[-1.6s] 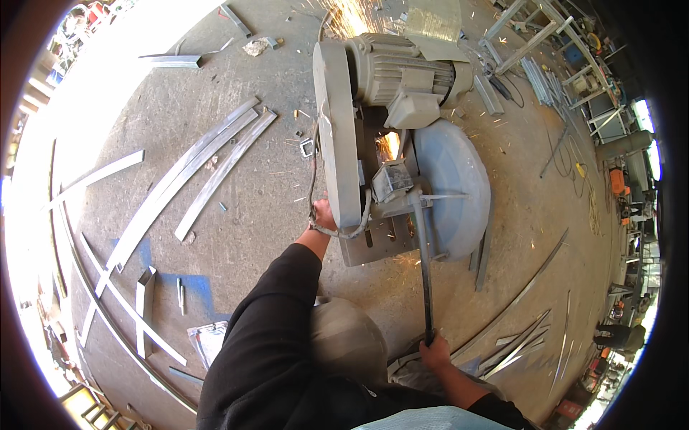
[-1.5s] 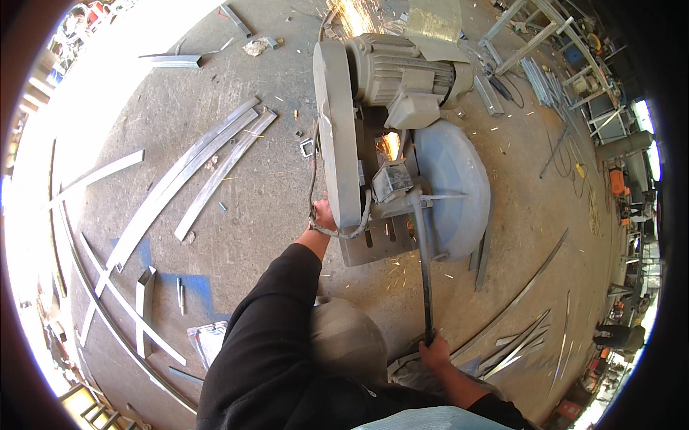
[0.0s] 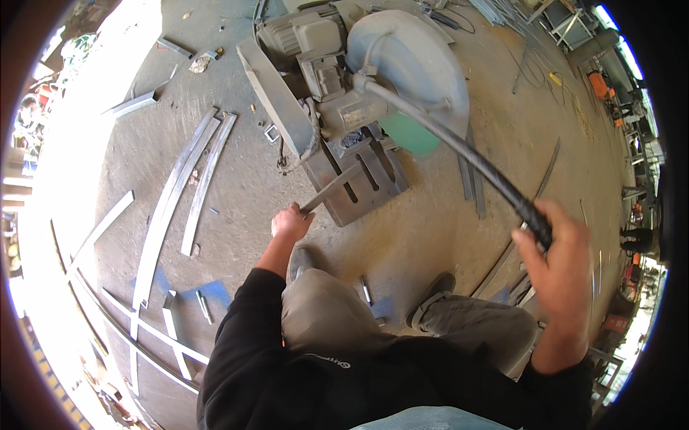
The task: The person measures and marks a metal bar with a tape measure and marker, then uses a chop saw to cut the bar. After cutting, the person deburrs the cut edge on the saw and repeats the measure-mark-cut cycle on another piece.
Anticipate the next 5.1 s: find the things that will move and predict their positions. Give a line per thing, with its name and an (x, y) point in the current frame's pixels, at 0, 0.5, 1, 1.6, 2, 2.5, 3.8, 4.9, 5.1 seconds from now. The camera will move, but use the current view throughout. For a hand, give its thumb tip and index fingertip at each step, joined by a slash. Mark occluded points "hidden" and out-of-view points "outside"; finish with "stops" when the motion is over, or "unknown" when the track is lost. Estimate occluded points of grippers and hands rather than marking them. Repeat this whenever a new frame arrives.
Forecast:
grey chop saw with green disc and black handle: (361, 99) (351, 75) stops
longer flat metal bar: (326, 191) (259, 227) (207, 233) (282, 209) (292, 246) (336, 261) (204, 278) (196, 212) (205, 202)
left hand: (313, 216)/(294, 211) (261, 269)/(248, 266) (224, 280)/(217, 278) (369, 302)/(365, 300) (398, 297)/(389, 295) (411, 305)/(398, 283) (215, 256)/(223, 269) (191, 210)/(207, 214) (196, 195)/(212, 206)
right hand: (519, 230)/(536, 217) (523, 68)/(557, 79) (605, 105)/(628, 96) (385, 312)/(371, 297) (383, 312)/(374, 302) (387, 322)/(378, 303) (399, 276)/(411, 267) (392, 142)/(386, 143) (386, 142)/(383, 140)

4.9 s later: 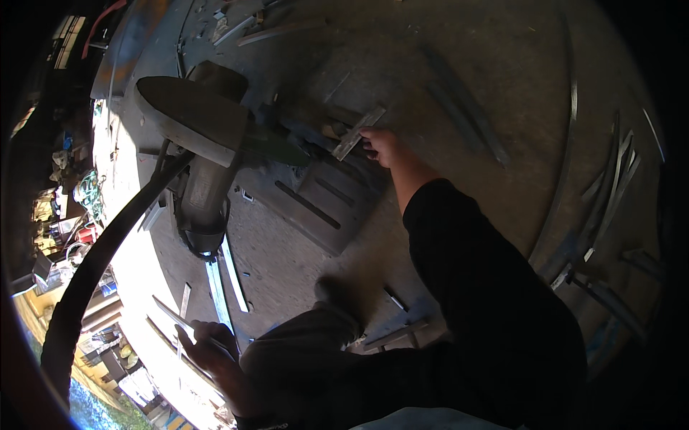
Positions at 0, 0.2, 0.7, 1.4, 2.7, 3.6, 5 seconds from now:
longer flat metal bar: (188, 327) (188, 321) (192, 331) (199, 349) (193, 330) (190, 323) (192, 319)
short flat metal piece: (358, 132) (358, 132) (413, 163) (461, 167) (332, 128) (341, 129) (311, 122)
left hand: (186, 326)/(194, 326) (181, 320)/(193, 321) (183, 328)/(195, 328) (188, 347)/(201, 348) (184, 323)/(194, 325) (184, 318)/(194, 317) (186, 316)/(198, 315)
right hand: (360, 130)/(357, 133) (356, 132)/(353, 131) (421, 163)/(411, 152) (456, 148)/(452, 146) (325, 134)/(327, 117) (327, 137)/(326, 120) (323, 124)/(311, 109)

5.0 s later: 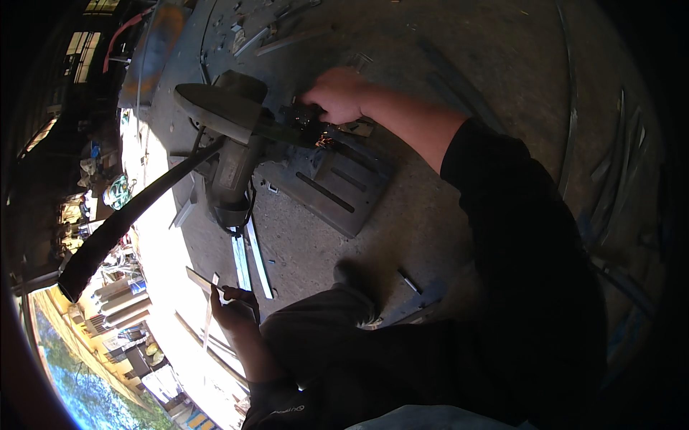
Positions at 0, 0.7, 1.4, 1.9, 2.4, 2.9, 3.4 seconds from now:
longer flat metal bar: (216, 289) (218, 288) (217, 290) (217, 291) (220, 300) (219, 310) (220, 314)
short flat metal piece: (317, 114) (356, 116) (337, 96) (339, 97) (387, 160) (454, 197) (488, 193)
left hand: (210, 286)/(222, 286) (212, 284)/(224, 290) (212, 286)/(224, 289) (210, 289)/(223, 293) (210, 299)/(223, 300) (212, 304)/(221, 303) (211, 307)/(221, 307)
right hand: (328, 116)/(318, 105) (367, 121)/(361, 115) (331, 117)/(328, 113) (332, 116)/(329, 112) (395, 168)/(390, 166) (453, 185)/(441, 182) (488, 176)/(482, 175)

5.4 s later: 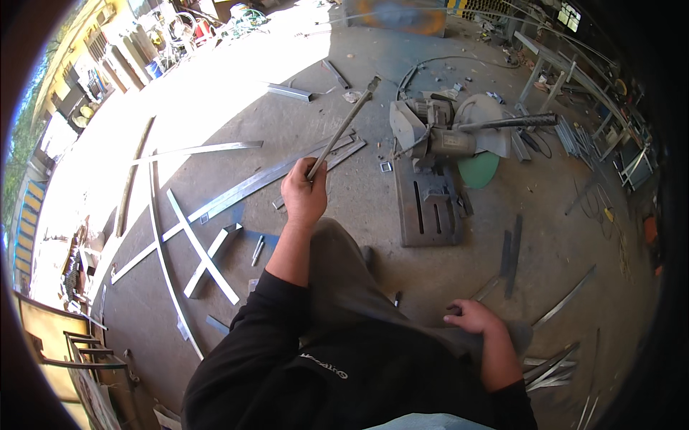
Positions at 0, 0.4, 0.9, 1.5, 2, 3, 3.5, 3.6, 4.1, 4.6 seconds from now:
longer flat metal bar: (338, 135) (343, 178) (355, 183) (368, 225) (379, 233) stops
orange tape measure: hidden hidden hidden hidden hidden (306, 316) (309, 321) (310, 322) (310, 323) (304, 281)
left hand: (322, 163)/(316, 167) (295, 181)/(295, 174) (314, 180)/(315, 174) (347, 227)/(348, 222) (365, 241)/(363, 232) (302, 316)/(292, 309) (308, 312)/(301, 310) (307, 311)/(303, 309) (310, 314)/(304, 313) (315, 282)/(305, 283)
right hand: (445, 320)/(450, 307) (445, 314)/(449, 302) (445, 317)/(448, 305) (446, 338)/(451, 330) (434, 334)/(439, 329) (428, 331)/(430, 325) (428, 331)/(431, 328) (429, 331)/(431, 327) (428, 329)/(432, 325) (427, 313)/(430, 307)

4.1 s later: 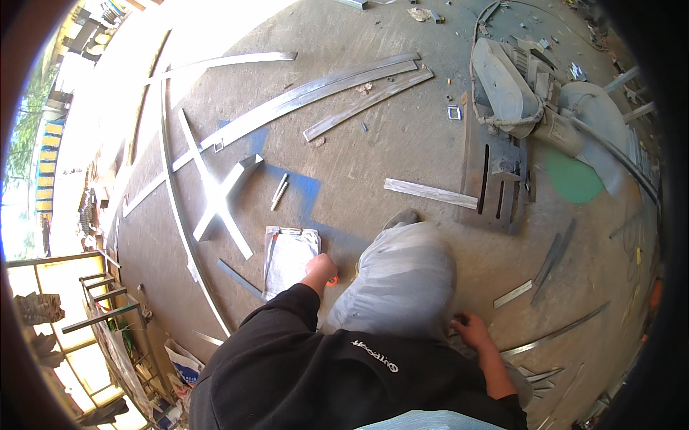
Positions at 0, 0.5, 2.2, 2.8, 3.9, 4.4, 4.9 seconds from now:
orange tape measure: (331, 279) (332, 241) (470, 333) (469, 346) (473, 332) (473, 327) (474, 323)
black marker pen: hidden (333, 225) (496, 333) (496, 349) (484, 328) (478, 326) (478, 323)
left hand: (332, 271)/(325, 266) (344, 245)/(332, 241) (471, 332)/(472, 328) (467, 344)/(465, 338) (475, 335)/(473, 323) (467, 327)/(473, 316) (469, 326)/(470, 312)
right hand: (451, 324)/(456, 317) (457, 310)/(461, 301) (496, 353)/(495, 347) (493, 377)/(500, 368) (488, 339)/(495, 327) (477, 340)/(483, 329) (474, 337)/(494, 310)

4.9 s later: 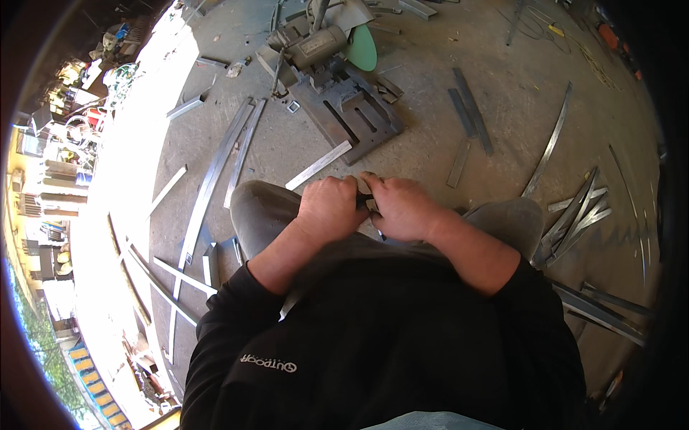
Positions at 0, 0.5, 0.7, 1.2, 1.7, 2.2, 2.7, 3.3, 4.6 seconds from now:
orange tape measure: (362, 201) (355, 189) (340, 176) (360, 160) (356, 170) (353, 167) (354, 165) (368, 153) (369, 148)
black marker pen: (365, 198) (356, 172) (344, 158) (360, 150) (347, 160) (343, 155) (346, 155) (367, 142) (372, 136)
left hand: (359, 206)/(346, 198) (338, 189)/(332, 191) (319, 175)/(314, 178) (259, 188)/(263, 190) (292, 206)/(296, 208) (296, 202)/(297, 210) (296, 200)/(296, 206) (296, 197)/(296, 200) (336, 191)/(337, 172)
right hand: (376, 210)/(369, 178) (347, 215)/(340, 176) (330, 199)/(329, 169) (347, 172)/(366, 158) (340, 176)/(358, 162) (336, 171)/(355, 158) (338, 170)/(356, 157) (355, 159)/(377, 145) (360, 150)/(379, 133)

